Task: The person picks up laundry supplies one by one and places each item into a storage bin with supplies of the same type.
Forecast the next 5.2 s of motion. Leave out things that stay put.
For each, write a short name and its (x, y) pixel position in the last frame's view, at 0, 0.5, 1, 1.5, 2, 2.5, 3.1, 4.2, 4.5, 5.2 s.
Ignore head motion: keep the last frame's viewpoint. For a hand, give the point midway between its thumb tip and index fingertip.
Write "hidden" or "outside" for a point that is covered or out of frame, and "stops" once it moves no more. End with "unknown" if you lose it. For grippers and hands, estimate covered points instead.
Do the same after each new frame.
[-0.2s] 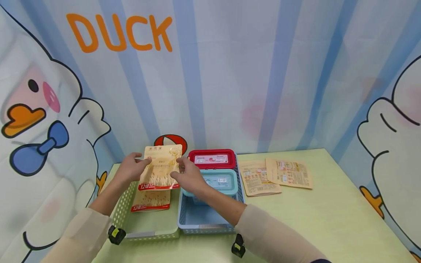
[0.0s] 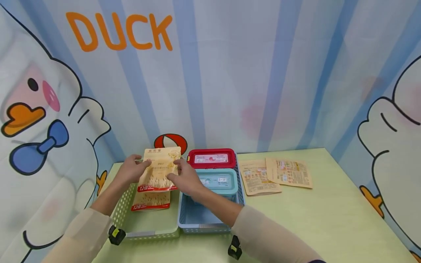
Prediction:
yellow pouch with red stripe: (159, 169) (157, 174) (161, 178) (161, 179) (161, 182) (161, 184) (159, 187) (163, 189) stops
left hand: (149, 157) (149, 162) (153, 167) (155, 169) (156, 170) (157, 169) (155, 161) (172, 145) (178, 145) (187, 148)
right hand: (173, 166) (163, 169) (162, 173) (164, 174) (162, 174) (163, 176) (164, 172) (185, 151) (196, 148) (212, 147)

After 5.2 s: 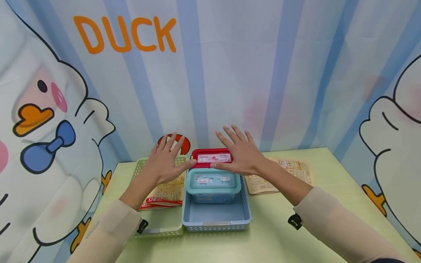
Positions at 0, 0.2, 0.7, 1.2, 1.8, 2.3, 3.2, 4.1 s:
yellow pouch with printed back: (261, 180) (261, 180) (261, 180) (261, 180) (261, 180) (261, 180) (261, 180) (270, 174)
right hand: (215, 147) (218, 146) (230, 143) (246, 141) (260, 140) (265, 148) (272, 170) (274, 180)

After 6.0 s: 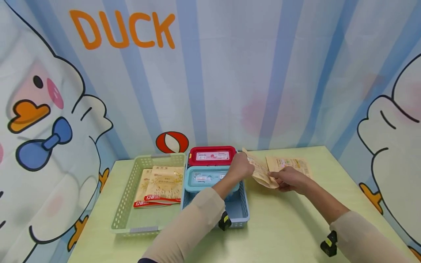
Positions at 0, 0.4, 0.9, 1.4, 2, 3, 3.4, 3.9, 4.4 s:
yellow pouch with printed back: (261, 171) (258, 162) (255, 156) (251, 152) (241, 150) (224, 148) (215, 146) (198, 146) (183, 147)
left hand: (245, 162) (243, 156) (239, 153) (231, 148) (220, 147) (205, 145) (195, 142) (181, 143) (168, 145)
right hand: (265, 174) (265, 165) (264, 158) (261, 152) (253, 149) (238, 147) (229, 145) (212, 142) (198, 143)

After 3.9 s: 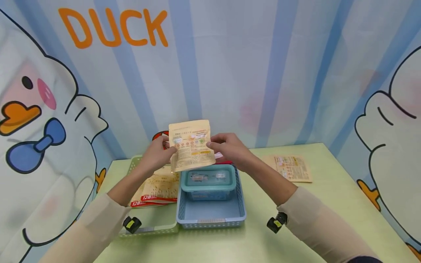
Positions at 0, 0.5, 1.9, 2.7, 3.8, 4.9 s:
yellow pouch with printed back: (192, 145) (176, 147) (144, 187) (145, 200) (146, 202) (143, 204)
left hand: (177, 142) (164, 145) (139, 178) (147, 196) (150, 193) (162, 166)
right hand: (207, 141) (193, 143) (163, 177) (157, 195) (155, 199) (182, 175)

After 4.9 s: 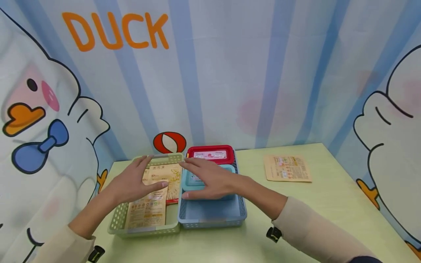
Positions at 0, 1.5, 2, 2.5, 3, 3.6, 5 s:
yellow pouch with red stripe: (287, 169) (287, 169) (287, 169) (287, 169) (287, 169) (284, 168) (281, 152)
left hand: (163, 166) (212, 147) (232, 149) (253, 150) (259, 147) (265, 154) (260, 154)
right hand: (183, 175) (231, 144) (244, 140) (259, 138) (270, 149) (271, 168) (280, 151)

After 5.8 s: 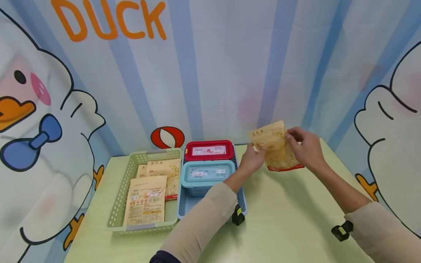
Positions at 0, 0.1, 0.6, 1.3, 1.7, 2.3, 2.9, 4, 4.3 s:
yellow pouch with red stripe: (277, 147) (277, 144) (273, 135) (264, 126) (253, 125) (237, 123) (216, 123) (173, 134) (164, 140)
left hand: (255, 143) (256, 142) (252, 134) (243, 126) (232, 126) (216, 123) (198, 121) (160, 129) (153, 133)
right hand: (279, 135) (280, 132) (283, 122) (278, 117) (267, 118) (252, 118) (233, 118) (194, 130) (185, 136)

